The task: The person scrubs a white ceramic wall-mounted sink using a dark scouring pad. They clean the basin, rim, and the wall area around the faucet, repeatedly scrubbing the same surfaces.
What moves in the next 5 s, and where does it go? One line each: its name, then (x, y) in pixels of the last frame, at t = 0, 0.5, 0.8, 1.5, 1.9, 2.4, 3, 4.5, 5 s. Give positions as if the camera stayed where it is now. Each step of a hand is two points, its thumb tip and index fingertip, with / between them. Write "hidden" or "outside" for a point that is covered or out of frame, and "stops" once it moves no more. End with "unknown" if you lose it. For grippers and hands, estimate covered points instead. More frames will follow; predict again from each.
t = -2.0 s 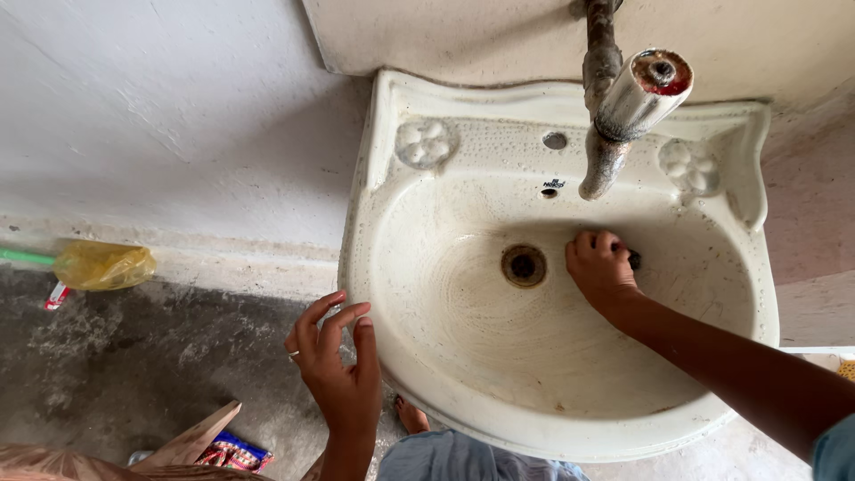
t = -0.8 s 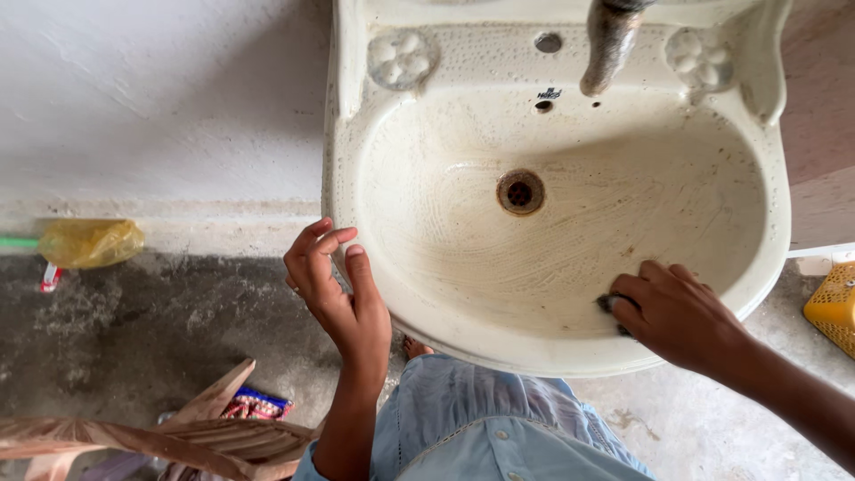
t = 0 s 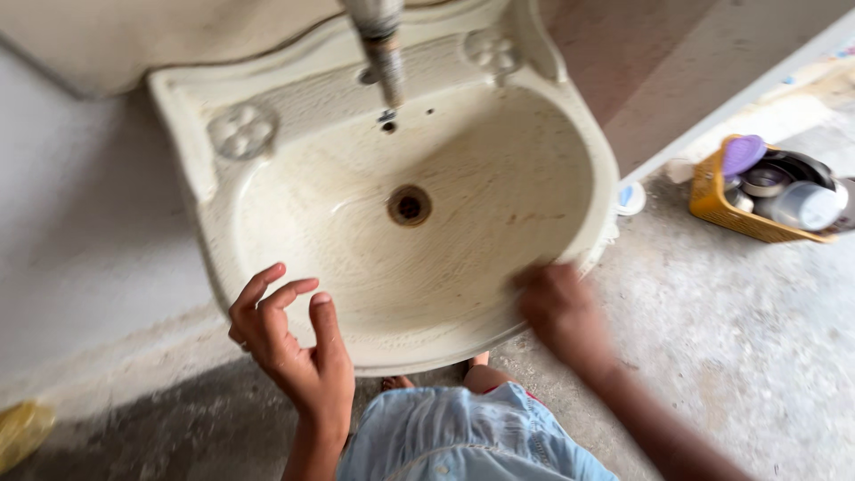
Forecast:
dark scouring pad: (521, 282) (520, 289) (574, 233) (534, 291) (580, 177) (561, 114) (560, 190) (561, 220) (546, 280)
left hand: (324, 292)/(314, 284) (385, 278)/(379, 268) (404, 282)/(401, 272) (485, 283)/(488, 258) (492, 271)/(492, 243) (490, 263)/(490, 239) (466, 271)/(462, 245) (427, 280)/(429, 256) (438, 281)/(437, 255)
right hand: (523, 293)/(518, 284) (530, 308)/(525, 287) (561, 254)/(559, 241) (542, 291)/(537, 283) (573, 181)/(566, 180) (557, 125)/(552, 120) (547, 197)/(553, 187) (565, 236)/(563, 224) (560, 283)/(548, 263)

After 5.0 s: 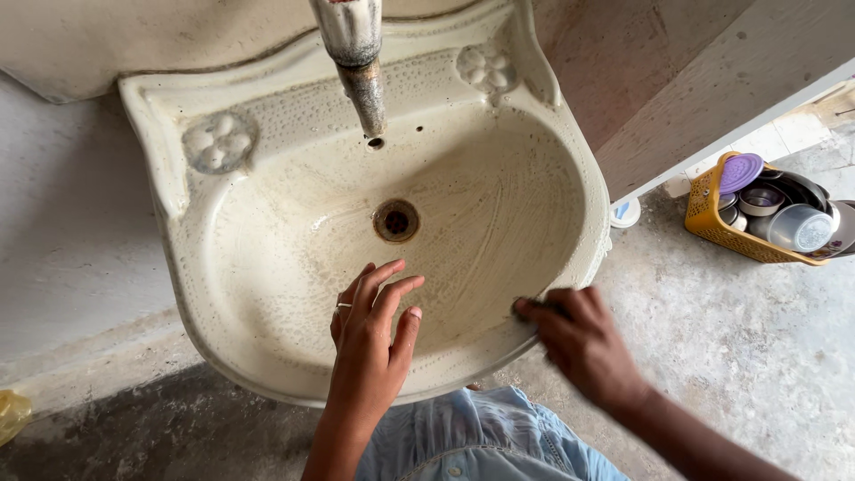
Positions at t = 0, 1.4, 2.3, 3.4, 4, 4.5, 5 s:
dark scouring pad: (530, 310) (484, 382) (200, 289) (261, 133) (308, 126) (478, 120) (372, 161)
left hand: (416, 310)/(417, 282) (225, 378)/(212, 365) (182, 434)/(179, 387) (263, 337)/(236, 324) (282, 332)/(248, 327) (273, 330)/(240, 323) (272, 328)/(234, 326)
right hand: (545, 315)/(534, 293) (491, 400)/(468, 390) (210, 297)/(203, 294) (291, 152)/(261, 135) (306, 182)/(307, 126) (484, 150)/(478, 117) (386, 184)/(359, 164)

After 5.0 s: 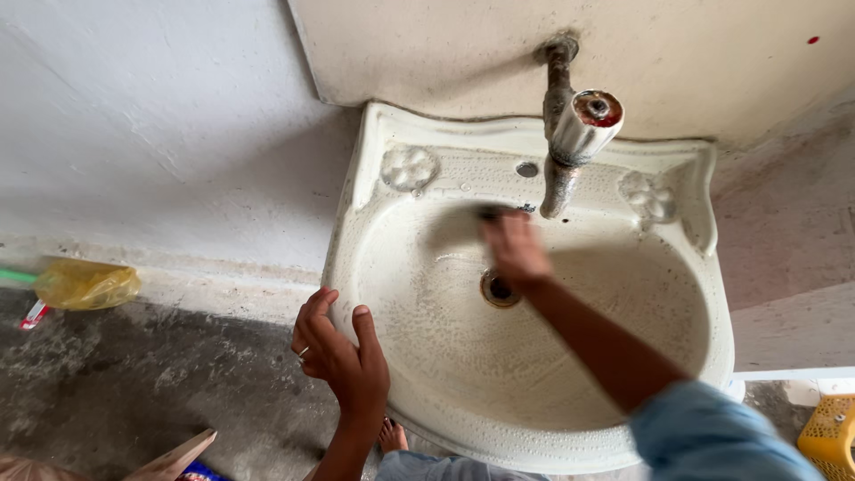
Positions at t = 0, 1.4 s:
dark scouring pad: (493, 214) (499, 243)
right hand: (494, 238)/(481, 211) (508, 256)/(492, 253)

